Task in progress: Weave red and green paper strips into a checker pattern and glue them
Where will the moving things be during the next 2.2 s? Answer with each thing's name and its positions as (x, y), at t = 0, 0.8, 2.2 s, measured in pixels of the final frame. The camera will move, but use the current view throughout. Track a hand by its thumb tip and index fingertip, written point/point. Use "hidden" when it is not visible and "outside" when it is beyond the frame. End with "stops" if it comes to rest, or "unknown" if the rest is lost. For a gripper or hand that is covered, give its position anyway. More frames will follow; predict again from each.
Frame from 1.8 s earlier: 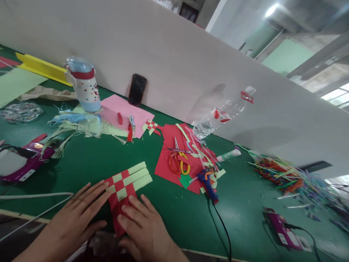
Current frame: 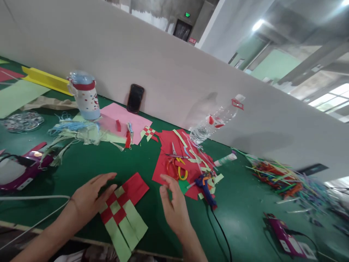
left hand: (116, 187)/(116, 181) (114, 208)/(121, 211) (111, 206)/(122, 197)
right hand: (163, 186)/(160, 178) (140, 188)/(140, 182) (139, 185)/(136, 187)

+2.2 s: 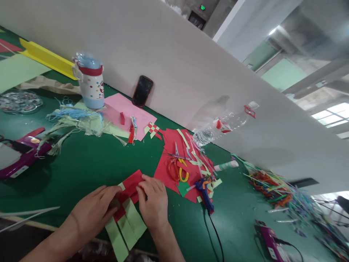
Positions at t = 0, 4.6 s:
red and green woven paper: (123, 207) (133, 214)
blue hot glue gun: (204, 193) (208, 207)
left hand: (110, 202)/(122, 194) (143, 189)/(144, 178)
right hand: (141, 184)/(137, 186) (210, 218)/(195, 209)

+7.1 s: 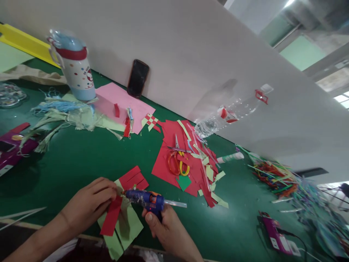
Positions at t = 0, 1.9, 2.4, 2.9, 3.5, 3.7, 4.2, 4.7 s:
red and green woven paper: (121, 205) (118, 204) (125, 191) (128, 187) (118, 200) (116, 205) stops
blue hot glue gun: (148, 201) (157, 192) (206, 176) (196, 177) (198, 183) stops
left hand: (110, 194)/(113, 202) (109, 196)/(115, 196) (116, 203)/(126, 196) (118, 192)/(127, 191) (106, 205)/(116, 192) (103, 208)/(116, 198) (111, 224)/(123, 200) (105, 220)/(116, 200)
right hand: (145, 211)/(141, 214) (154, 199)/(150, 213) (204, 186)/(200, 180) (199, 180)/(200, 171) (148, 225)/(141, 213) (135, 223)/(133, 204) (147, 173)/(149, 158) (142, 207)/(141, 205)

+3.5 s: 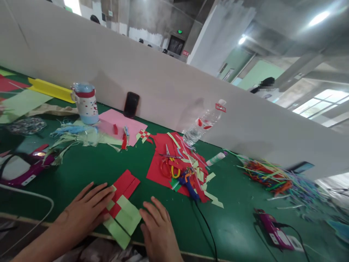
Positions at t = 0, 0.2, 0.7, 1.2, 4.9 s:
blue hot glue gun: (189, 183) (189, 183) (189, 183) (189, 183) (150, 201)
left hand: (107, 209)/(116, 196) (105, 211)/(116, 200) (112, 225)/(122, 201) (107, 220)/(116, 201) (113, 203)/(121, 201)
right hand: (145, 222)/(138, 211) (133, 220)/(131, 204) (142, 177)/(144, 164) (139, 208)/(138, 206) (149, 206)/(149, 212)

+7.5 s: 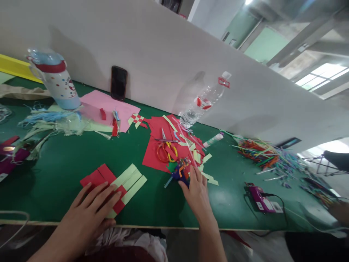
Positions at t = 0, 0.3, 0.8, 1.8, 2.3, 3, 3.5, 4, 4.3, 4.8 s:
blue hot glue gun: (181, 172) (181, 174) (181, 174) (180, 174) (192, 172) (150, 202) (151, 203) (150, 203) (159, 196) (203, 166)
left hand: (111, 211)/(122, 193) (113, 219)/(124, 201) (115, 222)/(123, 197) (123, 203)/(124, 201) (116, 202)/(126, 203) (118, 205)/(121, 209) (118, 205)/(119, 212) (116, 205)/(119, 211) (119, 200)/(126, 200) (104, 221)/(116, 219)
right hand: (185, 177)/(188, 164) (153, 186)/(153, 174) (138, 194)/(133, 198) (184, 182)/(184, 172) (192, 180)/(194, 168) (151, 210)/(148, 202) (150, 213)/(148, 201) (150, 213)/(146, 200) (159, 205)/(155, 202) (201, 169)/(207, 160)

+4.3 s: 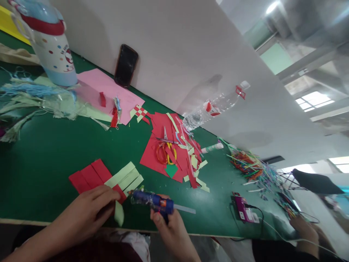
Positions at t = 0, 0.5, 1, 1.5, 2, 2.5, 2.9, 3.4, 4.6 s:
red and green woven paper: (106, 187) (106, 189) (106, 189) (106, 188) (103, 188) (105, 187) (105, 187) (105, 187) (103, 199)
blue hot glue gun: (155, 202) (201, 173) (192, 181) stops
left hand: (112, 201)/(118, 201) (93, 225)/(106, 223) (93, 238)/(109, 215) (98, 244)/(111, 215) (103, 211)/(108, 173) (103, 215)/(108, 173) (101, 216)/(108, 174) (102, 218)/(111, 175) (94, 223)/(114, 210)
right hand: (154, 212)/(150, 207) (199, 176)/(205, 168) (104, 234)/(106, 202) (122, 212)/(121, 189) (101, 206)/(111, 173) (100, 208)/(112, 172) (107, 214)/(119, 177) (118, 206)/(125, 177) (136, 200)/(138, 177)

